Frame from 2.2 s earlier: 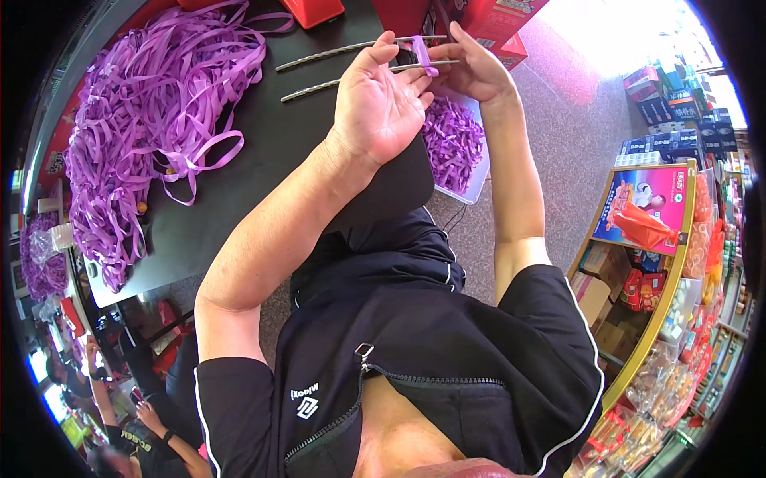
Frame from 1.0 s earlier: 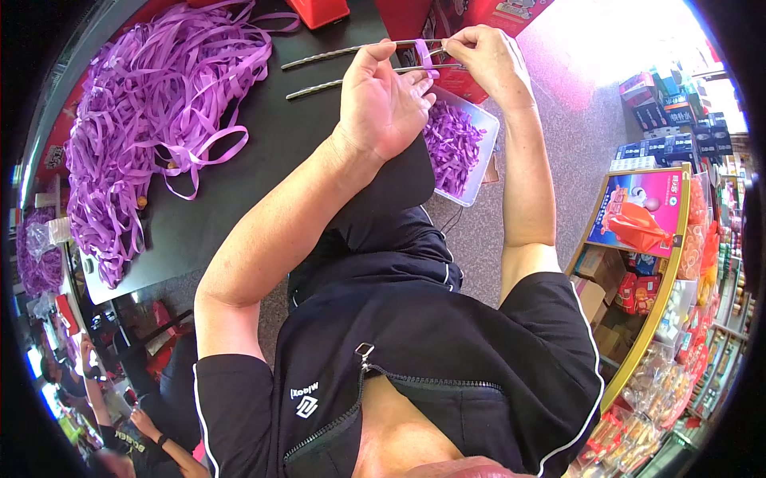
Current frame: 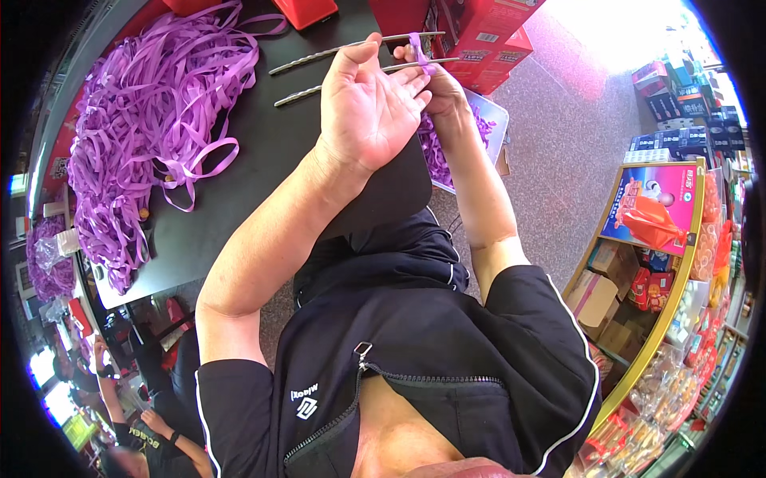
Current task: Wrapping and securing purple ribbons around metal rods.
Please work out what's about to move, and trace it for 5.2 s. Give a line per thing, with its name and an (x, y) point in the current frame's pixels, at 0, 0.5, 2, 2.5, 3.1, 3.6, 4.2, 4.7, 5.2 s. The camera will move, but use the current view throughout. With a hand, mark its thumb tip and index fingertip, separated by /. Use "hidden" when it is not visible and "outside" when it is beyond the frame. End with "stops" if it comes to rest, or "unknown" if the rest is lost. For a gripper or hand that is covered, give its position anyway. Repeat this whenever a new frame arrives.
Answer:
small purple ribbon bundle: (420, 53) (420, 53) (422, 51) (416, 51) (410, 62) (423, 59) (433, 58) (439, 58) (438, 53)
right hand: (413, 50)/(399, 53) (432, 37)/(446, 37) (436, 41)/(440, 45) (429, 37)/(434, 45) (419, 37)/(418, 50) (433, 55)/(428, 70) (445, 48)/(441, 54) (431, 29)/(426, 34) (438, 64)/(435, 72)

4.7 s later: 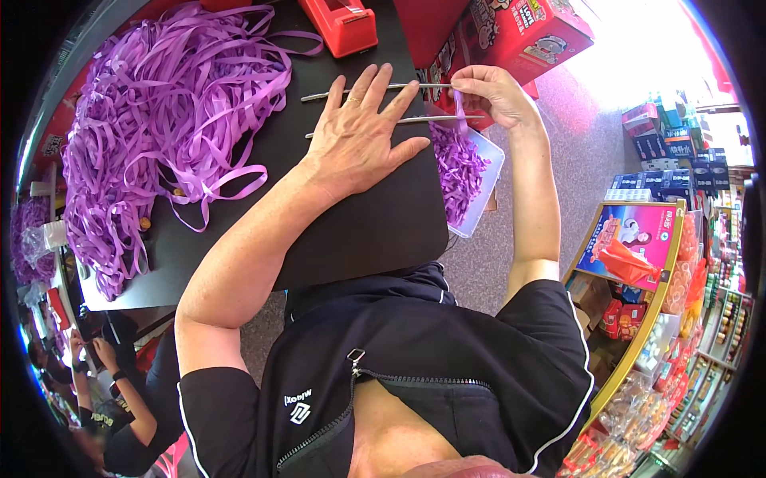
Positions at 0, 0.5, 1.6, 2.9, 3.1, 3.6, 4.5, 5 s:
long purple ribbon: hidden hidden hidden (229, 179) (229, 179) (214, 191) (426, 194) (512, 154)
right hand: (458, 78)/(451, 80) (460, 114)/(454, 119) (471, 112)/(465, 118) (518, 83)/(509, 69) (322, 132)/(313, 117) (205, 188)/(213, 168) (538, 198)/(538, 193) (529, 167)/(520, 160)

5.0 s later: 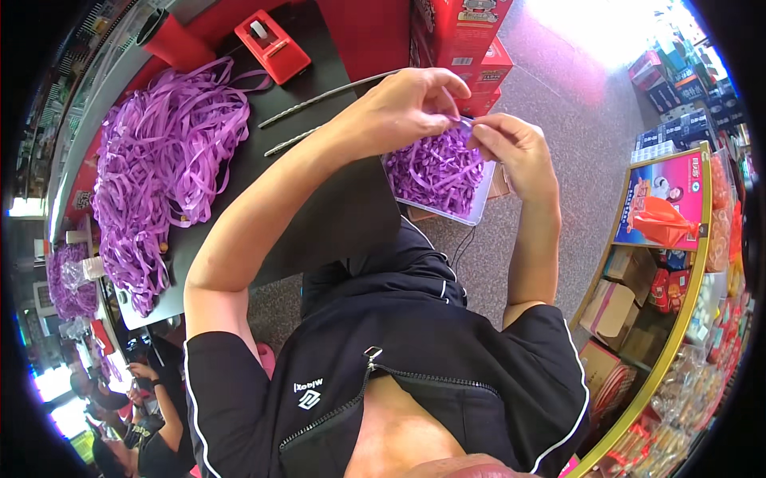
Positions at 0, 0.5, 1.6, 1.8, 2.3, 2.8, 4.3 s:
long purple ribbon: (464, 122) (436, 65) (387, 86) (382, 93) (389, 94) (389, 111) (424, 163)
left hand: (451, 124)/(466, 100) (385, 54)/(388, 42) (380, 72)/(377, 67) (380, 73)/(375, 68) (380, 74)/(376, 70) (380, 73)/(374, 68) (381, 70)/(378, 78)
right hand: (478, 128)/(470, 125) (445, 73)/(439, 68) (397, 87)/(397, 85) (397, 88)/(394, 87) (387, 93)/(381, 85) (394, 147)/(392, 142) (460, 264)/(460, 254)

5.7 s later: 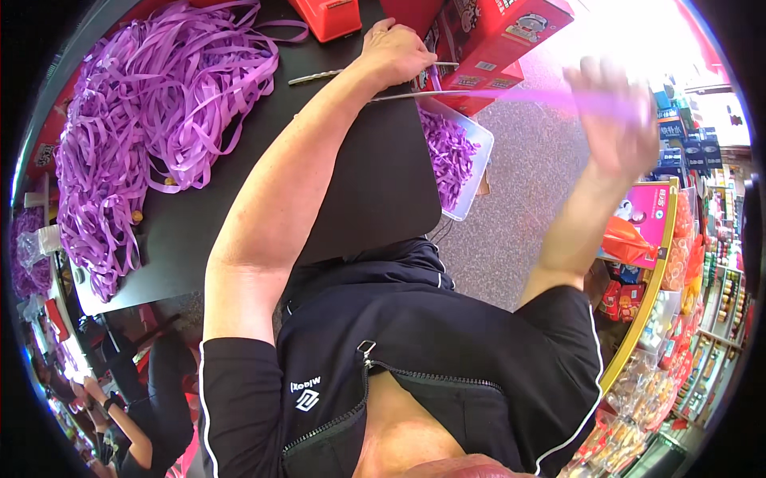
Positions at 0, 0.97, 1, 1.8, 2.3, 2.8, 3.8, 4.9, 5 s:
long purple ribbon: (515, 94) (491, 95) (486, 75) (416, 51) (414, 88) (429, 121) (448, 125) (429, 47) (428, 52)
left hand: (435, 60)/(423, 58) (421, 62)/(416, 57) (417, 65)/(414, 59) (411, 72)/(410, 63) (409, 68)/(420, 57) (422, 63)/(415, 58) (431, 66)/(420, 60) (418, 68)/(416, 62) (418, 71)/(418, 62)
right hand: (643, 104)/(623, 107) (619, 188)/(606, 146) (630, 124)/(610, 83) outside (382, 78)/(370, 74) (440, 191)/(437, 179) (462, 200)/(469, 188) (430, 7)/(416, 7) (424, 14)/(410, 12)

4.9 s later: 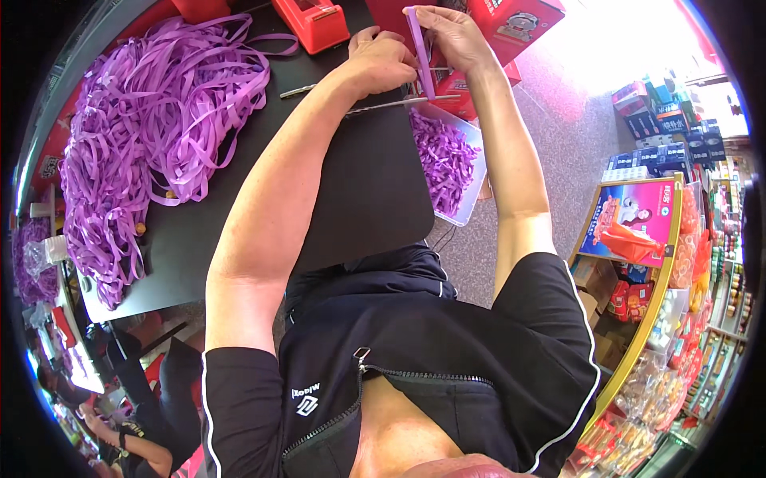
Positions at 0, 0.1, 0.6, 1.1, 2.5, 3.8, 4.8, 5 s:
long purple ribbon: (423, 54) (423, 59) (424, 84) (423, 91) (439, 106) (431, 96) (427, 93) (427, 90)
piece of clear tape: hidden hidden hidden hidden hidden (341, 6) (370, 19) (439, 61)
left hand: (412, 76)/(412, 69) (413, 78)/(413, 69) (407, 73)/(416, 59) (401, 71)/(415, 58) (415, 47)/(453, 42) (404, 48)/(443, 43) (390, 42)/(423, 42) (384, 45)/(422, 47)
right hand: (422, 13)/(408, 13) (417, 20)/(403, 19) (411, 65)/(401, 65) (442, 113)/(428, 116) outside (345, 6)/(347, 16) (379, 7)/(373, 19) (467, 46)/(443, 52)

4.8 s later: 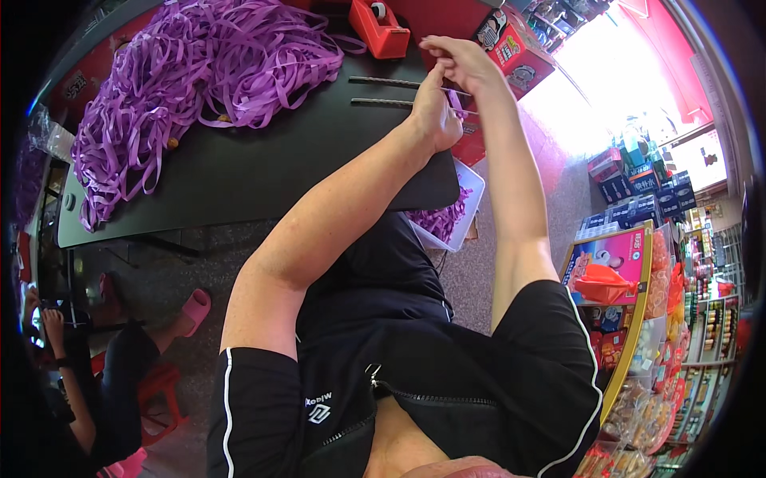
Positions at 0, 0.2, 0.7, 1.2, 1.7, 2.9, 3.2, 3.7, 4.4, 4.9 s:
piece of clear tape: (423, 47) (469, 82) (467, 91) (474, 91) (473, 94) (451, 99) (450, 101) hidden hidden hidden
left hand: (440, 61)/(459, 68) (436, 62)/(455, 74) (464, 88)/(472, 89) (462, 88)/(463, 87) (469, 89)/(467, 88) (452, 75)/(458, 77) (451, 75)/(457, 77) (451, 74)/(458, 75) (451, 75)/(451, 78) (453, 76)/(449, 79)
right hand: (432, 39)/(424, 48) (490, 73)/(472, 76) (485, 88)/(467, 85) (478, 108)/(475, 100) (481, 91)/(472, 92) (451, 97)/(450, 104) (448, 97)/(452, 105) (440, 101)/(456, 102) (447, 107)/(439, 109) (448, 105)/(436, 104)

